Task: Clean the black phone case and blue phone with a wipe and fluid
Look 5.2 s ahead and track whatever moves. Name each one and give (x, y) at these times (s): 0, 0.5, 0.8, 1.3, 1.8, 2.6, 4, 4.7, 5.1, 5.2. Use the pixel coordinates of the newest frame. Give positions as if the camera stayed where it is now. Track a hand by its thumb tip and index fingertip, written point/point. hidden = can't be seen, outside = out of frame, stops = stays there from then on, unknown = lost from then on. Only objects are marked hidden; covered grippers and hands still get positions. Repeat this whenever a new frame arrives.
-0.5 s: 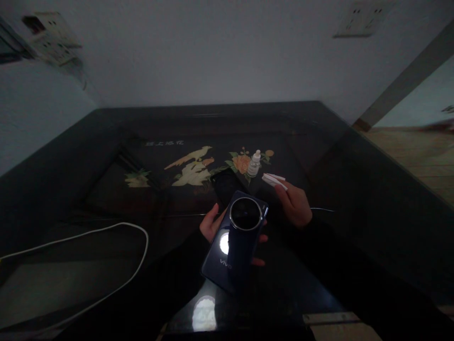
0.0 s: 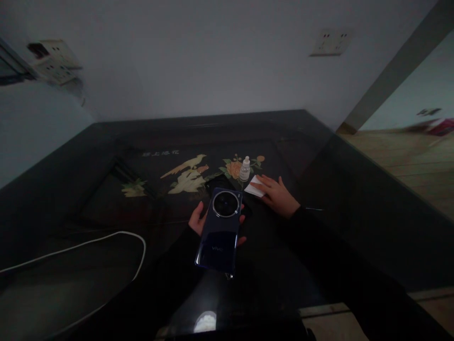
blue phone: (221, 228) (211, 204) (211, 197) (235, 194) (240, 193) (225, 192) (219, 195) (224, 199) (238, 215) (239, 215)
black phone case: (219, 184) (219, 184) (219, 184) (215, 197) (220, 205) (213, 205) (218, 198) (224, 200) (238, 216) (238, 216)
left hand: (206, 201)/(230, 198) (206, 191)/(187, 178) (214, 195)/(179, 181) (209, 193)/(201, 177) (209, 199)/(199, 179) (215, 199)/(210, 189) (220, 196)/(211, 181) (223, 198)/(215, 181) (237, 215)/(231, 184) (238, 215)/(230, 184)
right hand: (259, 194)/(252, 184) (222, 227)/(225, 195) (221, 217)/(217, 194) (253, 190)/(250, 173) (254, 191)/(251, 176) (242, 198)/(237, 181) (235, 217)/(227, 212) (237, 207)/(240, 215) (256, 186)/(247, 184) (256, 186)/(248, 184)

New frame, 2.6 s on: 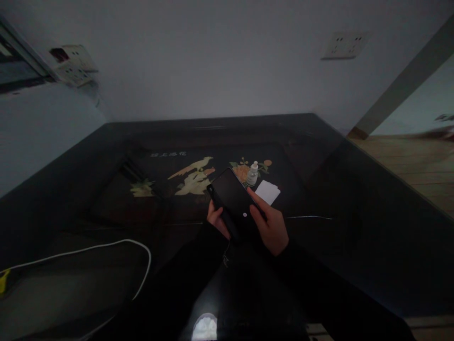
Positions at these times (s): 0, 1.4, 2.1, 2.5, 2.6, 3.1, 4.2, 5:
blue phone: (235, 200) (228, 202) (232, 206) (246, 224) (247, 224) (246, 225) (233, 200) (235, 193)
black phone case: (222, 213) (227, 206) (233, 208) (247, 226) (247, 226) (246, 227) (233, 202) (235, 194)
left hand: (224, 206)/(219, 194) (230, 204)/(220, 187) (232, 206)/(223, 187) (247, 224)/(240, 191) (248, 224)/(239, 191) (249, 226)/(238, 194) (230, 195)/(221, 180) (231, 192)/(220, 179)
right hand: (253, 207)/(247, 189) (245, 226)/(236, 221) (247, 216)/(249, 224) (267, 195)/(257, 192) (267, 196)/(258, 192) (265, 196)/(257, 193) (244, 213)/(246, 193) (245, 203)/(245, 187)

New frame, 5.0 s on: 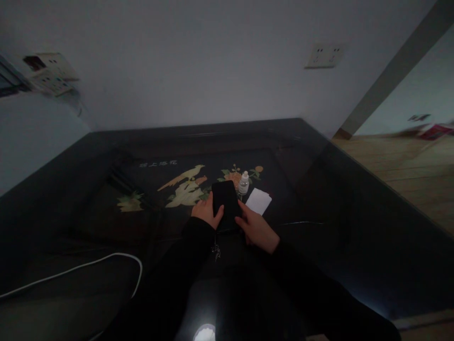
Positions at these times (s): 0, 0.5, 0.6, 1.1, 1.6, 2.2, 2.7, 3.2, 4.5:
white wipe: (258, 202) (258, 202) (258, 202) (259, 210) (252, 215) (248, 211) stops
left hand: (222, 206)/(211, 192) (221, 206)/(210, 192) (219, 207)/(208, 193) (216, 219)/(219, 203) (217, 222)/(218, 204) (210, 214)/(208, 196) (213, 212)/(212, 195) (200, 204)/(203, 194) (224, 234)/(210, 199)
right hand: (236, 218)/(236, 200) (240, 219)/(236, 203) (248, 212)/(244, 203) (261, 216)/(253, 206) (258, 221)/(246, 212) (245, 191)/(247, 180) (245, 191)/(247, 184) (267, 180)/(264, 177) (240, 211)/(235, 199)

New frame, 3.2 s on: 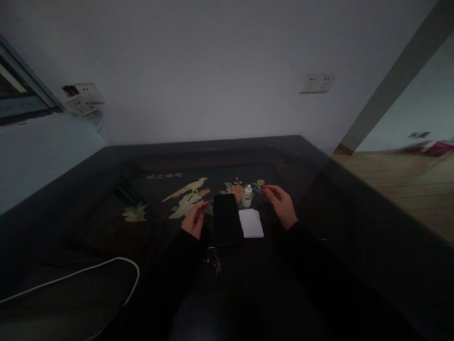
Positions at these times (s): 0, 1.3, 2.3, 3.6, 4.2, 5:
blue phone: (227, 220) (227, 220) (227, 220) (227, 220) (227, 220) (214, 217)
black phone case: (227, 222) (227, 222) (227, 222) (227, 222) (227, 222) (214, 218)
left hand: (203, 213)/(206, 203) (225, 244)/(212, 209) (227, 246)/(213, 209) (228, 246)/(214, 210) (222, 226)/(211, 210) (205, 214)/(202, 206)
right hand: (266, 191)/(264, 189) (241, 221)/(236, 209) (237, 226)/(237, 210) (237, 231)/(238, 211) (237, 227)/(238, 213) (243, 228)/(237, 217)

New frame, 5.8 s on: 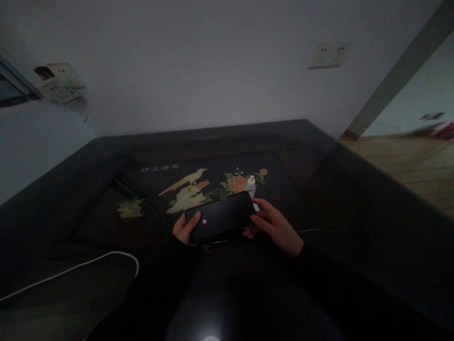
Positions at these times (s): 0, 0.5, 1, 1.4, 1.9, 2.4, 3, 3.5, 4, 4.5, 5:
blue phone: (221, 217) (215, 222) (215, 222) (215, 222) (215, 222) (214, 224) (210, 225) (212, 226) (211, 226) (214, 230) (215, 231)
black phone case: (221, 219) (215, 223) (215, 223) (215, 223) (215, 223) (214, 225) (210, 226) (212, 227) (211, 227) (214, 231) (215, 232)
left hand: (202, 211)/(202, 210) (193, 211)/(194, 209) (192, 211)/(192, 211) (193, 212)/(193, 212) (194, 209)/(192, 215) (193, 209)/(192, 218) (187, 213)/(185, 222) (189, 215)/(188, 220) (189, 208)/(186, 218) (194, 210)/(190, 219) (197, 214)/(193, 222)
right hand: (251, 217)/(248, 202) (250, 233)/(241, 208) (248, 234)/(242, 208) (249, 234)/(242, 209) (250, 237)/(241, 208) (248, 241)/(241, 213) (242, 239)/(237, 218) (247, 244)/(237, 226) (247, 248)/(234, 230) (249, 234)/(236, 222) (252, 236)/(241, 229)

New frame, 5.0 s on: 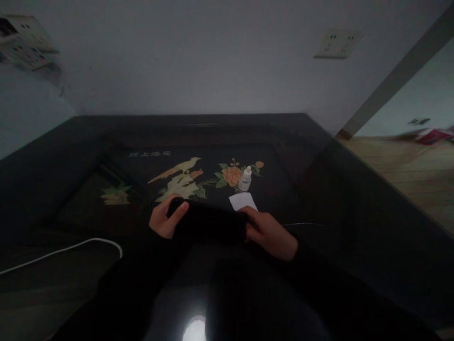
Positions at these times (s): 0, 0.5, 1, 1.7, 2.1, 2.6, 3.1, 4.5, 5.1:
blue phone: (208, 222) (207, 226) (207, 231) (208, 207) (220, 207) (215, 223) (220, 233) (211, 198) (211, 204)
black phone case: (208, 223) (207, 227) (207, 232) (208, 208) (218, 206) (210, 221) (208, 225) (187, 206) (181, 209)
left hand: (188, 203)/(183, 211) (186, 202)/(182, 208) (187, 206)/(179, 213) (180, 196)/(179, 202) (197, 219)/(204, 194) (202, 239)/(212, 210) (208, 256)/(214, 212) (175, 203)/(175, 190) (171, 208)/(164, 189)
right hand: (247, 228)/(235, 220) (246, 237)/(232, 225) (243, 242)/(230, 230) (250, 208)/(242, 189) (253, 189)/(250, 176) (232, 205)/(242, 187) (229, 208)/(235, 200) (201, 214)/(220, 167) (196, 211)/(211, 179)

